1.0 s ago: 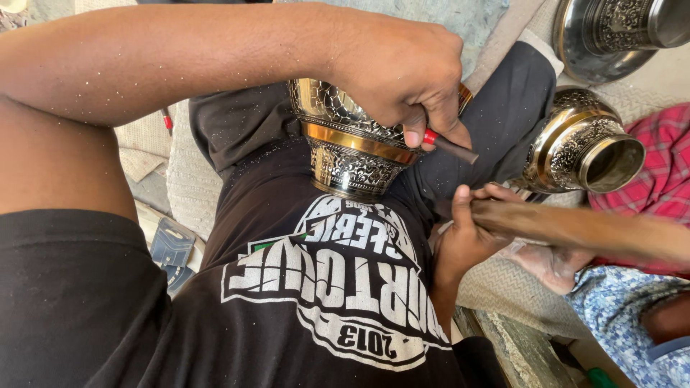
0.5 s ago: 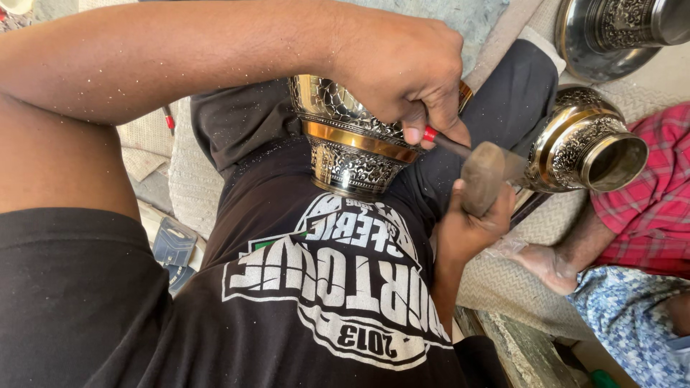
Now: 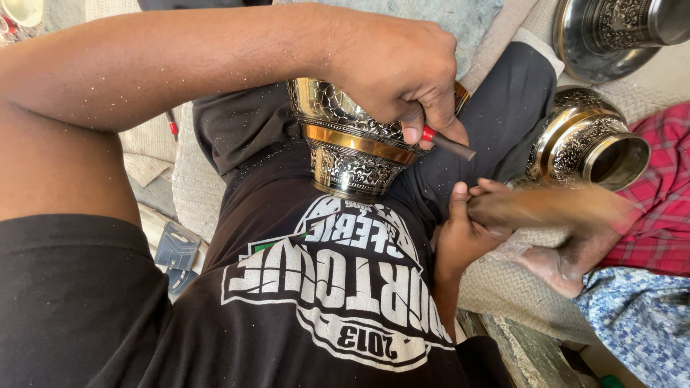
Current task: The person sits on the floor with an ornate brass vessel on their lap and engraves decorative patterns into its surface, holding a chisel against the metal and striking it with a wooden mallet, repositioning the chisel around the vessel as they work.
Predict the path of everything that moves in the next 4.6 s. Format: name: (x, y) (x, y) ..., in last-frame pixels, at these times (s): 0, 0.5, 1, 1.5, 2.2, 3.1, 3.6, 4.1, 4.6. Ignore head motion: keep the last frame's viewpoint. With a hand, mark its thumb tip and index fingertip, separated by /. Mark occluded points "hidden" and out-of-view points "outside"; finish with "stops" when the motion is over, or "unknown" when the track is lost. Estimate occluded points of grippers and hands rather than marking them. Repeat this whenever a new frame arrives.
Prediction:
metal chisel with red band: (443, 142) (451, 141) (450, 140) (448, 137) (449, 137) (447, 140) (448, 140) (429, 84) (429, 105)
wooden mallet stick: (539, 209) (494, 144) (567, 205) (554, 172) (508, 151) (559, 187) (482, 148) (571, 129) (629, 95)
left hand: (414, 148)/(461, 150) (421, 149)/(470, 143) (416, 149)/(472, 136) (418, 147)/(467, 133) (422, 148)/(473, 136) (416, 147)/(466, 139) (424, 140)/(472, 135) (412, 110)/(439, 58) (398, 108)/(448, 82)
right hand: (460, 184)/(480, 185) (459, 186)/(486, 173) (474, 180)/(503, 177) (455, 168)/(485, 161) (455, 167)/(489, 159) (454, 172)/(482, 169) (449, 171)/(474, 169) (468, 168)/(513, 151) (534, 138)/(580, 113)

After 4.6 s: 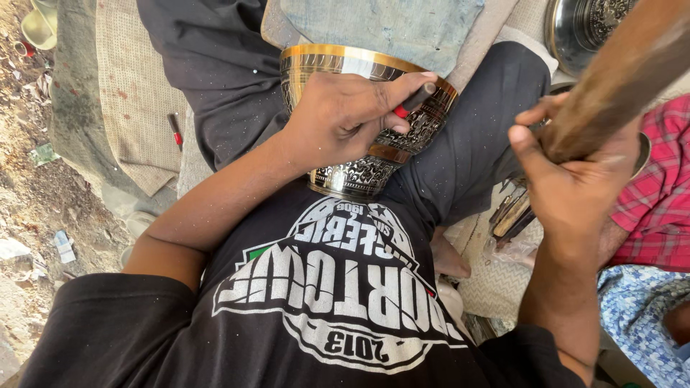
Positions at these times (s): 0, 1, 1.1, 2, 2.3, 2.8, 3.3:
metal chisel with red band: (412, 102) (409, 106) (402, 112) (403, 113) (411, 107) (404, 112) (406, 86)
wooden mallet stick: (615, 81) (512, 84) (467, 98) (455, 91) (549, 79) (451, 88) (477, 66)
left hand: (383, 108)/(426, 77) (383, 113)/(420, 86) (383, 113)/(420, 87) (374, 114)/(425, 85) (377, 113)/(425, 85) (375, 112)/(427, 86) (382, 97)/(418, 58)
right hand: (523, 131)/(565, 102) (525, 136)/(532, 106) (528, 134)/(532, 105) (507, 131)/(523, 107) (501, 129)/(519, 108) (507, 130)/(512, 112) (540, 129)/(540, 91)

